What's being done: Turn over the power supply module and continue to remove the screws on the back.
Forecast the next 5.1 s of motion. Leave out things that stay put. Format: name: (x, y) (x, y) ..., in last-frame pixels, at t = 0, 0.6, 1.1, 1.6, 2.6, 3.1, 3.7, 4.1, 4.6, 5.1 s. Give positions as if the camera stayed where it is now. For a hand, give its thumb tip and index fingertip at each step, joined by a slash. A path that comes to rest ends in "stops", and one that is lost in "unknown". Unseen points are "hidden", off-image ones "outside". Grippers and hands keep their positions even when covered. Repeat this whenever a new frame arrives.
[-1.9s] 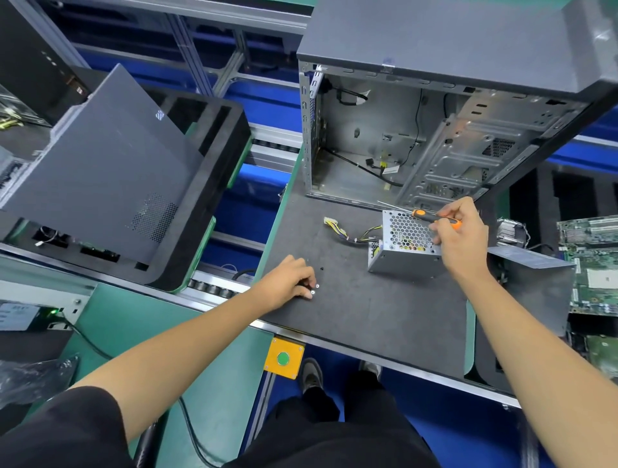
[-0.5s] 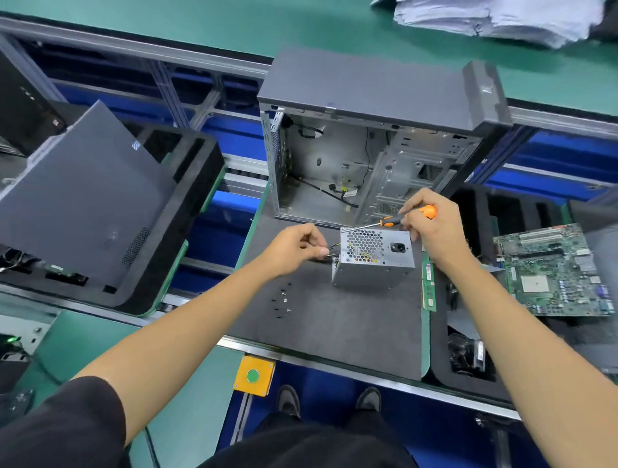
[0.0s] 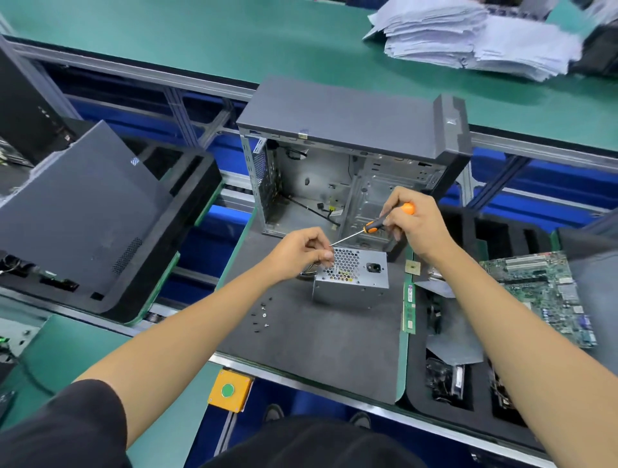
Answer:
orange and black screwdriver: (377, 226) (392, 218) (397, 223) (413, 229) (421, 233) (419, 233) (413, 232) (409, 233) (404, 232) (404, 235)
small screw: (331, 246) (347, 243) (358, 248) (385, 256) (398, 259) (397, 260) (393, 259) hidden hidden hidden
left hand: (331, 255)/(327, 252) (341, 247)/(343, 247) (353, 254)/(351, 254) (366, 230)/(369, 237) (393, 252)/(383, 259) (394, 258)/(376, 266) (390, 257)/(366, 264) (390, 257)/(368, 268) (388, 255)/(368, 265) (391, 258)/(365, 249)
right hand: (388, 221)/(386, 218) (402, 212)/(401, 209) (408, 219)/(402, 216) (425, 223)/(419, 219) (427, 226)/(426, 226) (427, 226)/(424, 224) (419, 225)/(417, 224) (415, 227)/(414, 226) (406, 228)/(406, 223) (418, 231)/(407, 232)

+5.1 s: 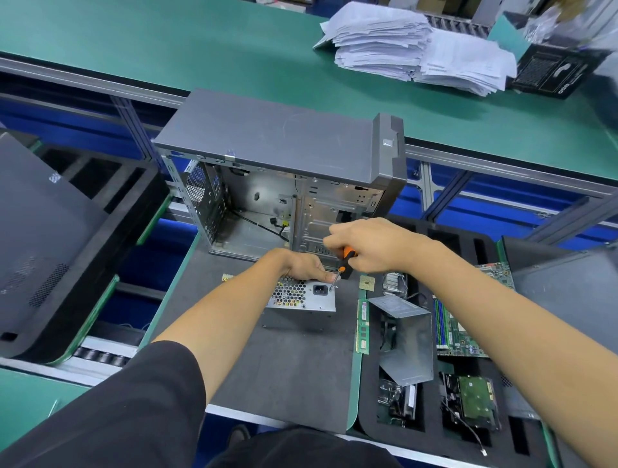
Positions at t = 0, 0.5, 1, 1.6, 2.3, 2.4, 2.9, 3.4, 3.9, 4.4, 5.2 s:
orange and black screwdriver: (345, 262) (356, 268) (357, 260) (354, 254) (353, 255) (352, 253) (353, 253) (349, 253) (348, 255) (345, 258) (328, 257)
left hand: (340, 279)/(313, 271) (340, 277)/(309, 284) (332, 277)/(329, 286) (324, 285)/(330, 289) (322, 281)/(327, 290) (323, 282)/(328, 290) (322, 281)/(327, 289) (321, 281)/(330, 286) (318, 280)/(332, 279) (319, 280)/(333, 278) (321, 278)/(328, 270)
right hand: (360, 256)/(347, 259) (371, 265)/(358, 266) (374, 256)/(363, 255) (374, 250)/(362, 247) (373, 249)/(360, 248) (371, 249)/(359, 247) (367, 248)/(360, 245) (360, 248)/(355, 246) (363, 249)/(354, 249) (360, 249)/(350, 251) (323, 258)/(318, 250)

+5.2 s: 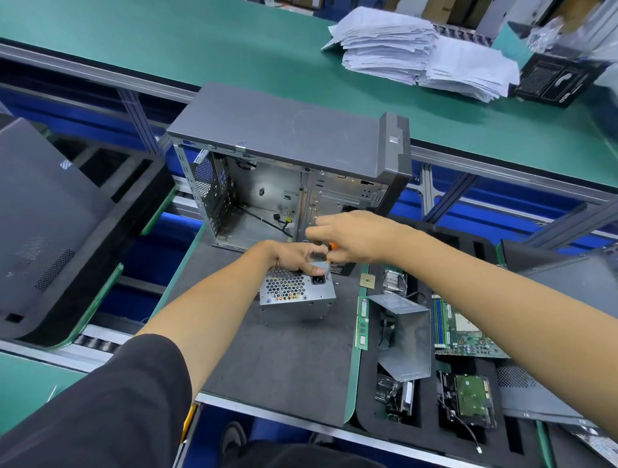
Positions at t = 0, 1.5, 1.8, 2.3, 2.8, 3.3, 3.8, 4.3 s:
left hand: (323, 272)/(331, 265) (325, 273)/(323, 279) (322, 280)/(319, 281) (324, 279)/(319, 281) (323, 279)/(318, 281) (324, 279)/(321, 280) stops
right hand: (327, 250)/(322, 242) (331, 242)/(332, 237) (329, 240)/(332, 236) (327, 238)/(330, 234) (337, 240)/(340, 230) (335, 244)/(331, 239) (334, 247)/(317, 239) (331, 245)/(324, 241)

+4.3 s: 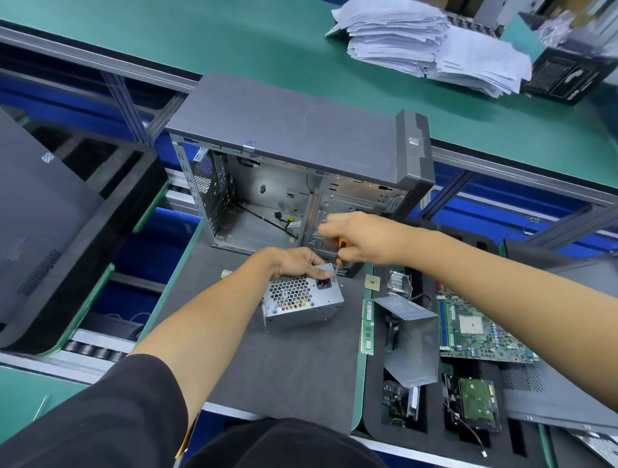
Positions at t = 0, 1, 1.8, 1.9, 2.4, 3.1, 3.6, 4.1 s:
orange and black screwdriver: (341, 251) (342, 248) (353, 245) (351, 245) (348, 244) (347, 247) (343, 245) (341, 257)
right hand: (344, 253)/(338, 249) (339, 245)/(341, 242) (351, 239)/(353, 236) (350, 240)/(352, 237) (346, 240)/(350, 236) (343, 248)/(345, 242) (335, 246)/(338, 238) (340, 245)/(344, 239)

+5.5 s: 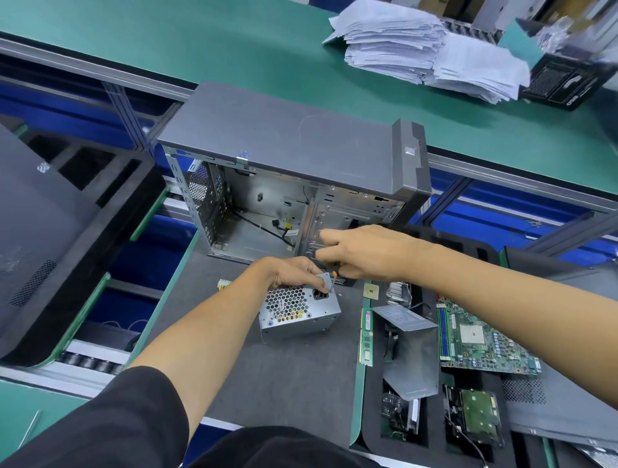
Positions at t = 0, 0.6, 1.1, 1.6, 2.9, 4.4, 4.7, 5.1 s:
left hand: (325, 290)/(326, 292) (327, 291)/(328, 293) (325, 288)/(319, 293) (326, 290)/(329, 294) (322, 290)/(323, 279) (323, 288)/(324, 278) (321, 289)/(323, 282) (324, 289)/(324, 274)
right hand: (342, 264)/(338, 262) (340, 268)/(335, 263) (341, 267)/(338, 263) (340, 264)/(333, 260) (347, 263)/(331, 265) (343, 256)/(339, 249) (360, 260)/(342, 262) (348, 261)/(344, 249)

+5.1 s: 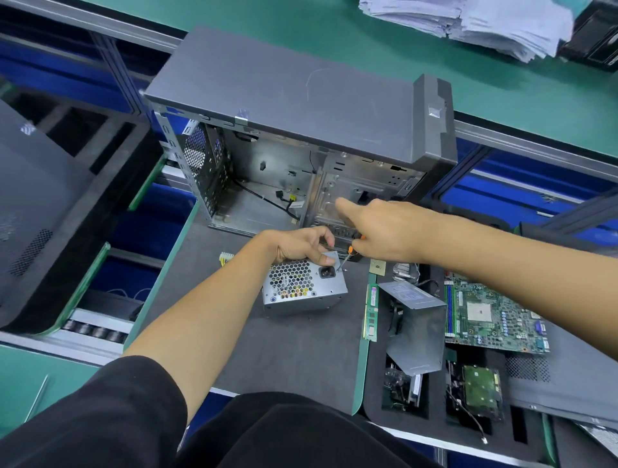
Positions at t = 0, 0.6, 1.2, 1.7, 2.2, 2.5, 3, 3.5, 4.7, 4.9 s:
orange and black screwdriver: (351, 248) (348, 252) (353, 257) (354, 239) (351, 261) (351, 251) (354, 255) hidden (367, 242) (373, 243)
left hand: (330, 265)/(330, 249) (332, 267)/(337, 261) (331, 269)/(338, 262) (331, 269)/(336, 260) (330, 270)/(334, 265) (330, 269)/(332, 260) (330, 271)/(333, 261) (328, 271)/(334, 262) (334, 268)/(337, 261) (335, 270)/(343, 264)
right hand: (357, 237)/(353, 224) (349, 236)/(348, 230) (364, 245)/(345, 247) (353, 238)/(348, 219) (355, 258)/(344, 251) (347, 235)/(347, 219) (363, 249)/(356, 247) (369, 248)/(345, 255) (370, 234)/(374, 227) (374, 236)/(378, 230)

